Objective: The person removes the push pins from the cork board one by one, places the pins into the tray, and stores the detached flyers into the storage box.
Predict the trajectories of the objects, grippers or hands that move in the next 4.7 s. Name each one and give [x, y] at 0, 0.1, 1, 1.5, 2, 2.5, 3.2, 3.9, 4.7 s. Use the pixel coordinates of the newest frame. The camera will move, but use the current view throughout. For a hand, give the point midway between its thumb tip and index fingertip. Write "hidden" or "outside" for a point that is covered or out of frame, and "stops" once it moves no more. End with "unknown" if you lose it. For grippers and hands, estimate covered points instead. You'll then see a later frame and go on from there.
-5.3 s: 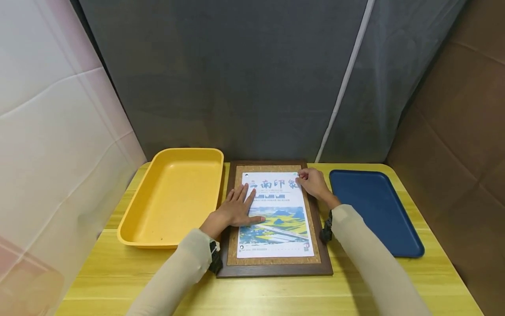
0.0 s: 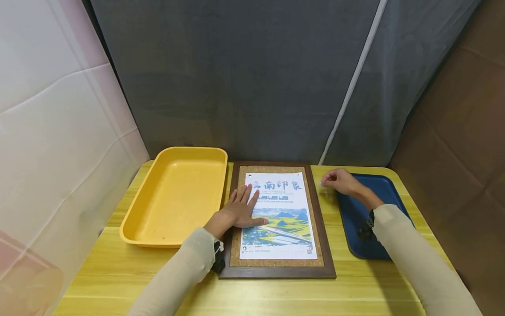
white push pin: [322, 184] [324, 184] [340, 189] [346, 194] [348, 196] [348, 196] [348, 197] hidden hidden
right hand: [310, 184] [312, 184] [329, 190] [335, 193] [337, 196] unknown

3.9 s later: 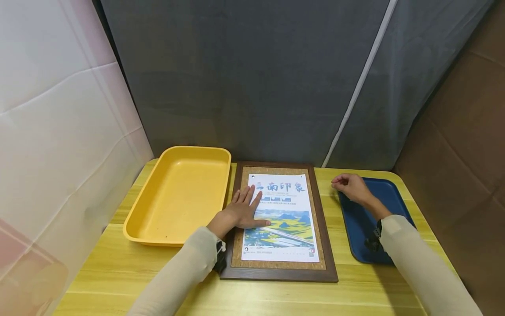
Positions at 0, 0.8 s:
right hand: [321, 184] [291, 180]

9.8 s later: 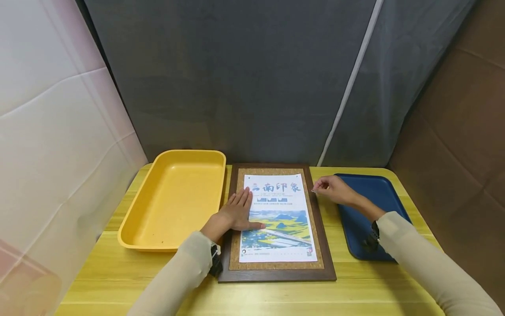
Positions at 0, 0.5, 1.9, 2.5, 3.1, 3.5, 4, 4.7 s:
black push pin: [312, 190] [328, 191] [350, 201] stops
right hand: [303, 190] [318, 191] [339, 201] [339, 204] [340, 202] [337, 201] [329, 202] [317, 211]

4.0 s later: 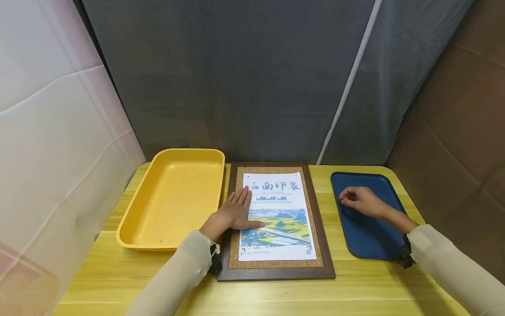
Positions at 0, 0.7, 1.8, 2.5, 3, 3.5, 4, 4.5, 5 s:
right hand: [328, 201] [316, 209] [304, 235] [301, 246] stops

